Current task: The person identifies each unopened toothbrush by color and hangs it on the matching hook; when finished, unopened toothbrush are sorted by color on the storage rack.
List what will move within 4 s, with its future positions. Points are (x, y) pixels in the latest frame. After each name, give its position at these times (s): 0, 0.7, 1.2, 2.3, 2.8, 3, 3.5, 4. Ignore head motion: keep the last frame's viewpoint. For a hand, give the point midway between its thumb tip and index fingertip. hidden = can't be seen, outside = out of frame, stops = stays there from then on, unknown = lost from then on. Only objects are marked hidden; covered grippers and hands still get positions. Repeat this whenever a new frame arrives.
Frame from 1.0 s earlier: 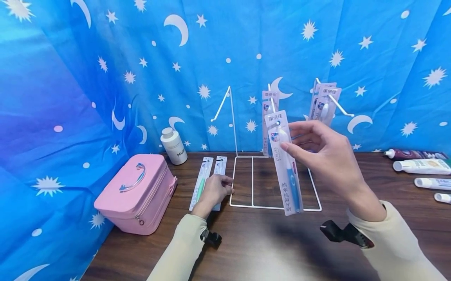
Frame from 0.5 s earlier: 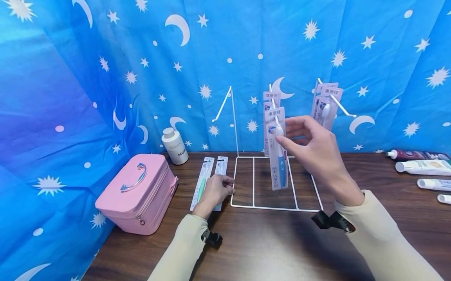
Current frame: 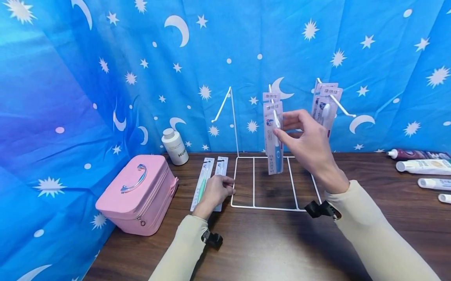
right hand: (281, 123) (282, 118) (282, 118) (313, 160) (322, 176) (322, 182) (322, 188) (319, 193)

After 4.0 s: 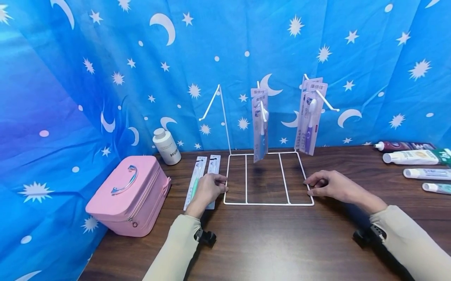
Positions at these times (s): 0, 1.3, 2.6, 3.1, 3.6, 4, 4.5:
packaged green toothbrush: (195, 183) (195, 183) (198, 182) (196, 176) (195, 175) (203, 171) (213, 164)
left hand: (230, 184) (205, 159) (204, 166) (202, 161) (202, 153) (211, 149) (216, 143)

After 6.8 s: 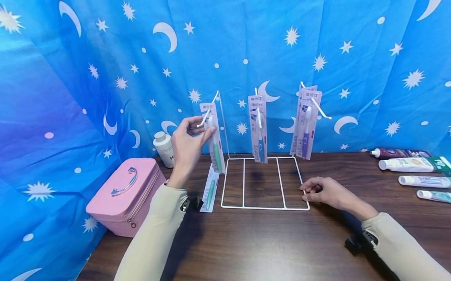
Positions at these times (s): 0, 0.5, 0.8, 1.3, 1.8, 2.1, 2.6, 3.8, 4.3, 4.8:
packaged green toothbrush: (214, 140) (217, 134) (217, 132) (218, 128) stops
packaged green toothbrush: (211, 186) (211, 186) (211, 186) (211, 186) (211, 186) (211, 186) (211, 186) (208, 183) (202, 178) (200, 172)
left hand: (211, 123) (214, 118) (215, 117) (210, 127) (207, 146) (209, 154) (213, 163) (214, 165) (206, 158) (203, 152)

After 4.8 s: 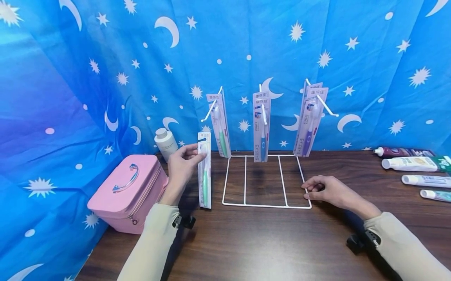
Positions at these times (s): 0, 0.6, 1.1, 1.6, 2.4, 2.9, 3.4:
packaged green toothbrush: (204, 171) (201, 159) (203, 159) (209, 157) (215, 144) (218, 137) (219, 135)
left hand: (205, 150) (194, 137) (194, 136) (203, 134) (210, 126) (213, 123) (214, 121)

